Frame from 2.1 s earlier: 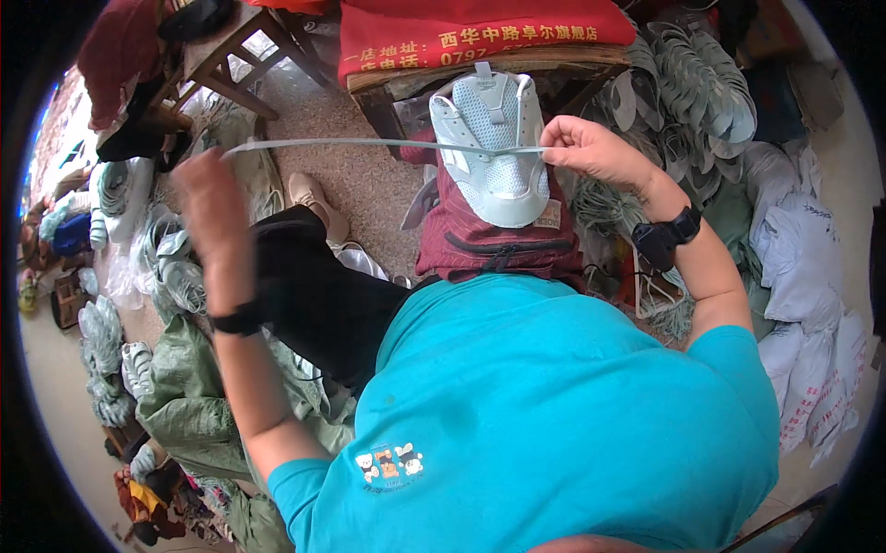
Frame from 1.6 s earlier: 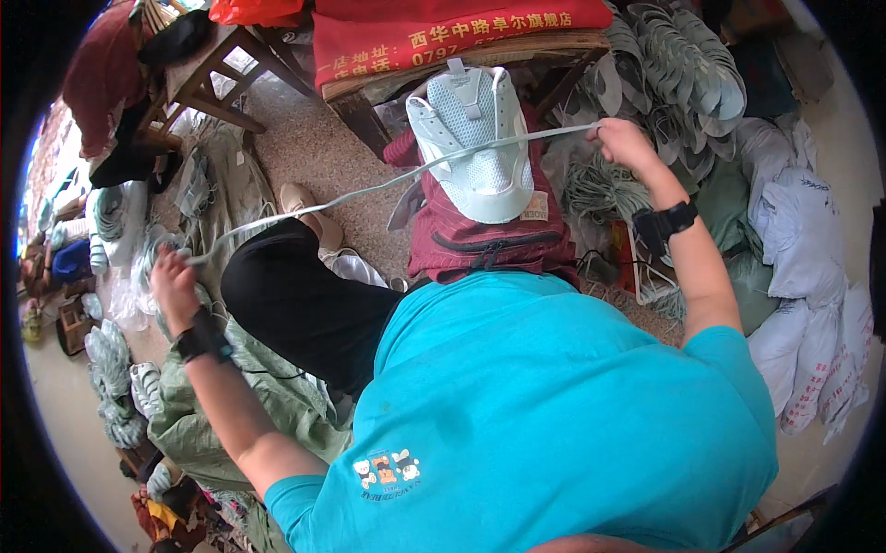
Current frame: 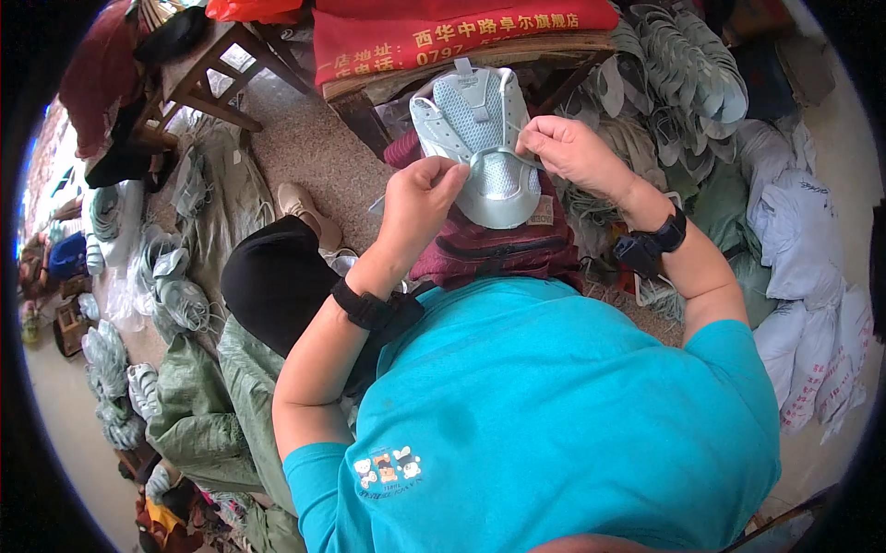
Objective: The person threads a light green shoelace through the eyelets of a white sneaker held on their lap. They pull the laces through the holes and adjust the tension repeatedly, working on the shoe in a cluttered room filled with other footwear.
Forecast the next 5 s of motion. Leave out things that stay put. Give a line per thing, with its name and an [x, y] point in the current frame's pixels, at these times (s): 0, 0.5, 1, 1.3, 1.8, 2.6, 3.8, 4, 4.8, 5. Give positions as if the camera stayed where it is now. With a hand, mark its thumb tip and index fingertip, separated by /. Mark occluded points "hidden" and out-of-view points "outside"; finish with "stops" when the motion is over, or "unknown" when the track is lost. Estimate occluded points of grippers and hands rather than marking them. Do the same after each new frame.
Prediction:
light green shoelace: [487, 153] [489, 152] [490, 151] [488, 150] [489, 149] [478, 150] [540, 131] [592, 153] [462, 132] [457, 128]
left hand: [464, 170]/[461, 177] [457, 169]/[455, 180] [459, 175]/[453, 173] [456, 166]/[447, 146] [469, 157]/[453, 148] [457, 94]/[465, 101] [515, 153]/[548, 188] [589, 196]/[544, 305] [388, 52]/[420, 103] [355, 32]/[390, 86]
right hand: [525, 135]/[520, 153] [515, 144]/[528, 163] [518, 155]/[517, 131] [533, 142]/[507, 123] [523, 141]/[507, 120] [494, 95]/[494, 114] unknown

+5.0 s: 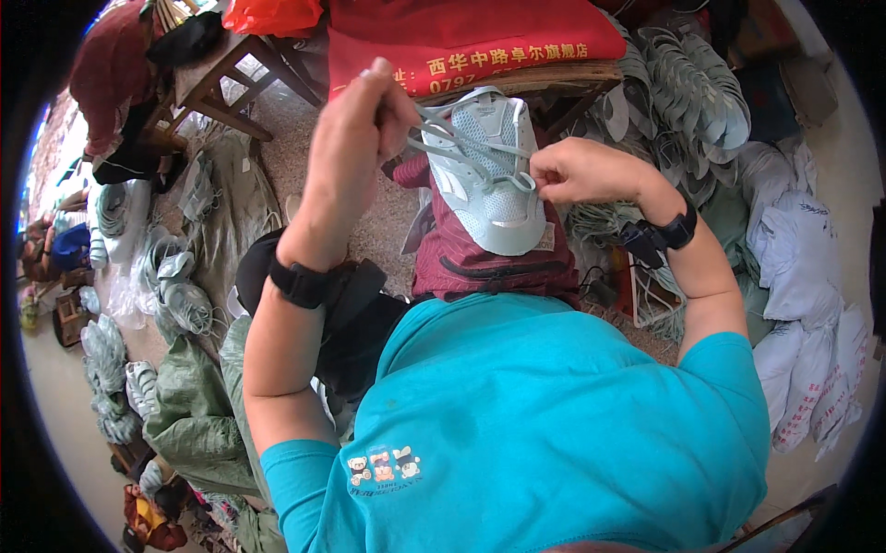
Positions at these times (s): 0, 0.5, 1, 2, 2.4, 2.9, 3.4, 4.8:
white mesh sneaker upper: [487, 174] [487, 174] [487, 174] [487, 174] [491, 175] [490, 172] [490, 168] [495, 157]
light green shoelace: [468, 159] [435, 103] [485, 168] [496, 170] [493, 171] [493, 171] [495, 166] [514, 130]
left hand: [375, 63]/[407, 119] [222, 43]/[264, 62] [166, 240]/[167, 243] [457, 171]/[467, 193] [464, 176]/[452, 188] [447, 181]/[455, 154] [466, 170]/[453, 169] [445, 185]/[441, 170]
right hand: [544, 186]/[544, 177] [490, 80]/[469, 87] [690, 156]/[686, 146] [527, 159]/[534, 180] [519, 164]/[531, 164] [531, 162]/[518, 141] [519, 158]/[527, 145] unknown

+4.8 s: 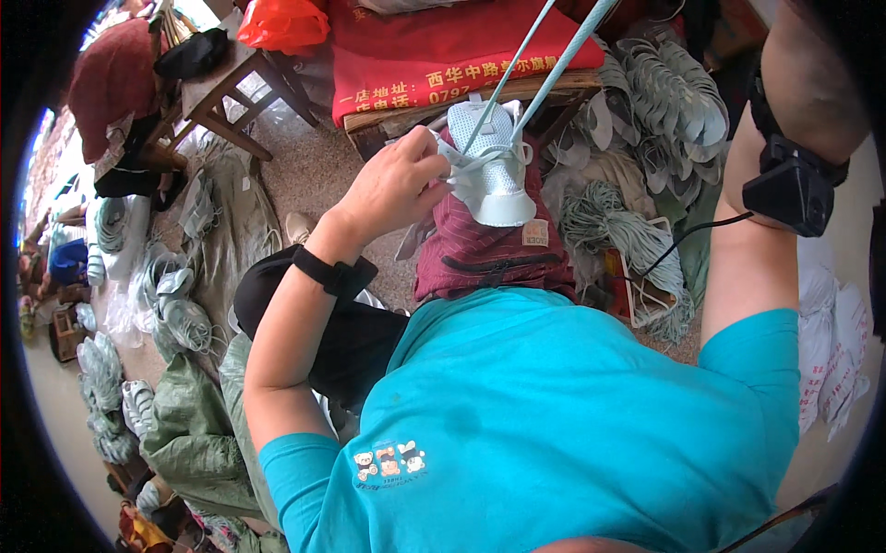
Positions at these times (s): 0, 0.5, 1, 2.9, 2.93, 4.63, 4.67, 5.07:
white mesh sneaker upper: [489, 162] [493, 161] [498, 163] [484, 182] [484, 182] [482, 180] stops
light green shoelace: [504, 135] [515, 117] [521, 109] [480, 159] [480, 159] [460, 175] stops
left hand: [444, 189]/[439, 175] [477, 158]/[462, 151] [460, 83]/[488, 95] [463, 186]/[452, 173] [461, 183]/[450, 171] [233, 154]/[252, 146] [233, 157]/[251, 148] [158, 234]/[165, 223]

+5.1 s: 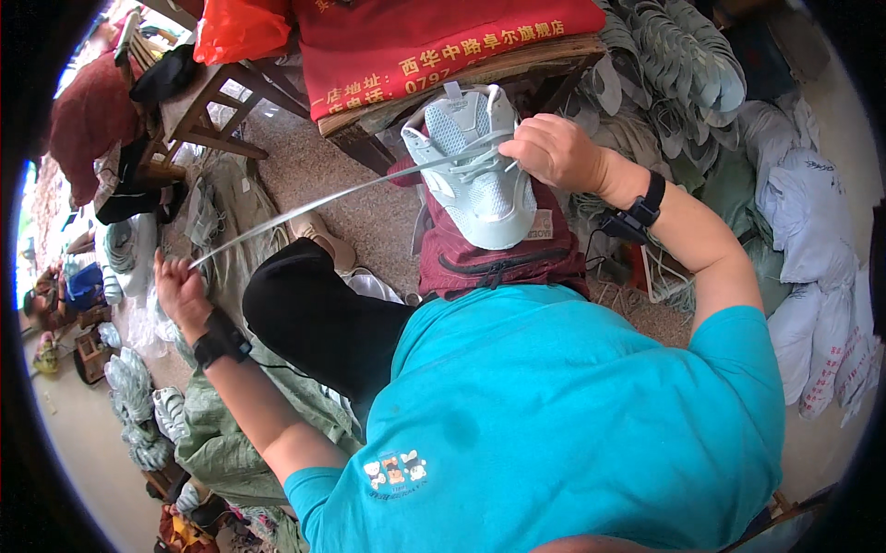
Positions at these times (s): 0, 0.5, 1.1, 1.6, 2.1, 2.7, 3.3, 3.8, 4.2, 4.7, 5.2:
light green shoelace: [450, 159] [463, 166] [478, 158] [482, 157] [481, 165] [491, 157] [473, 168] [461, 165] [464, 166] [473, 165] [474, 161]
left hand: [162, 249]/[167, 237] [346, 157]/[363, 151] [439, 166]/[448, 179] [446, 165]/[434, 169] [439, 164]/[444, 145] [463, 146]/[452, 152] [428, 118]/[449, 135] [400, 129]/[420, 124] [403, 142]/[419, 137] [439, 148]/[455, 143] [452, 150]/[450, 141]
right hand: [523, 153]/[509, 147] [501, 154]/[500, 140] [541, 139]/[530, 135] [520, 130]/[520, 123] [517, 147]/[500, 125] [520, 137]/[526, 125] [494, 138]/[507, 133] [479, 141]/[489, 140] [494, 111]/[477, 112] [493, 129]/[488, 122] [483, 140]/[470, 119]

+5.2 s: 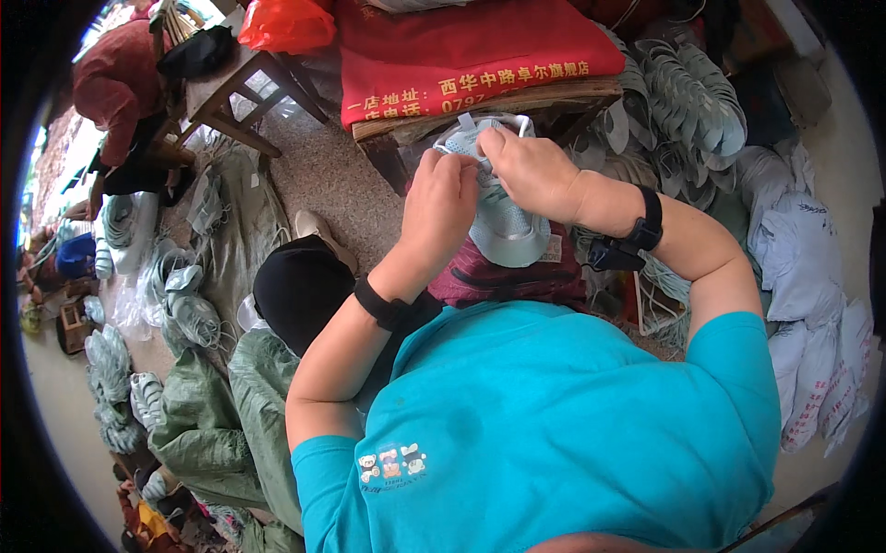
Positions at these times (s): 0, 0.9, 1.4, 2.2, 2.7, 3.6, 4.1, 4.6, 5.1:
light green shoelace: [491, 185] [501, 181] [508, 180] [504, 182] [506, 168] [499, 177] stops
left hand: [473, 173]/[471, 164] [469, 187]/[467, 174] [478, 178]/[474, 174] [487, 172]/[479, 155] [472, 190]/[450, 196] [470, 199]/[472, 186] [437, 193]/[427, 187] [462, 180]/[448, 160] [461, 184]/[447, 174]
right hand: [501, 167]/[492, 145] [459, 275]/[465, 268] [477, 285]/[479, 273] [509, 168]/[520, 161] [585, 113]/[580, 102] [534, 174]/[531, 160] [525, 137]/[529, 127] [542, 150]/[522, 143] [514, 152]/[516, 144]

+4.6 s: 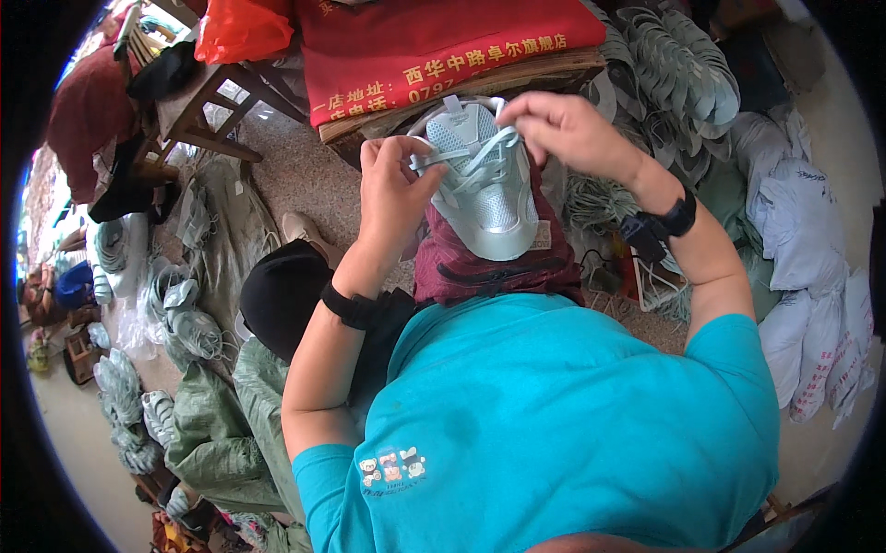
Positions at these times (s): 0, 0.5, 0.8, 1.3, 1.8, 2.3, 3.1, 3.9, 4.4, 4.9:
left hand: [439, 171]/[423, 151] [439, 174]/[423, 166] [436, 172]/[420, 170] [437, 176]/[425, 172] [343, 177]/[345, 166] [312, 192]/[318, 190] [305, 177]/[302, 162] [426, 169]/[427, 180] [421, 168]/[429, 143] [437, 151]/[428, 162]
right hand: [520, 133]/[499, 126] [491, 136]/[493, 128] [490, 133]/[494, 128] [487, 135]/[491, 130] [537, 97]/[527, 96] [562, 98]/[559, 98] [566, 101]/[561, 89] [510, 136]/[509, 130] [518, 132]/[500, 118] [488, 132]/[504, 129]

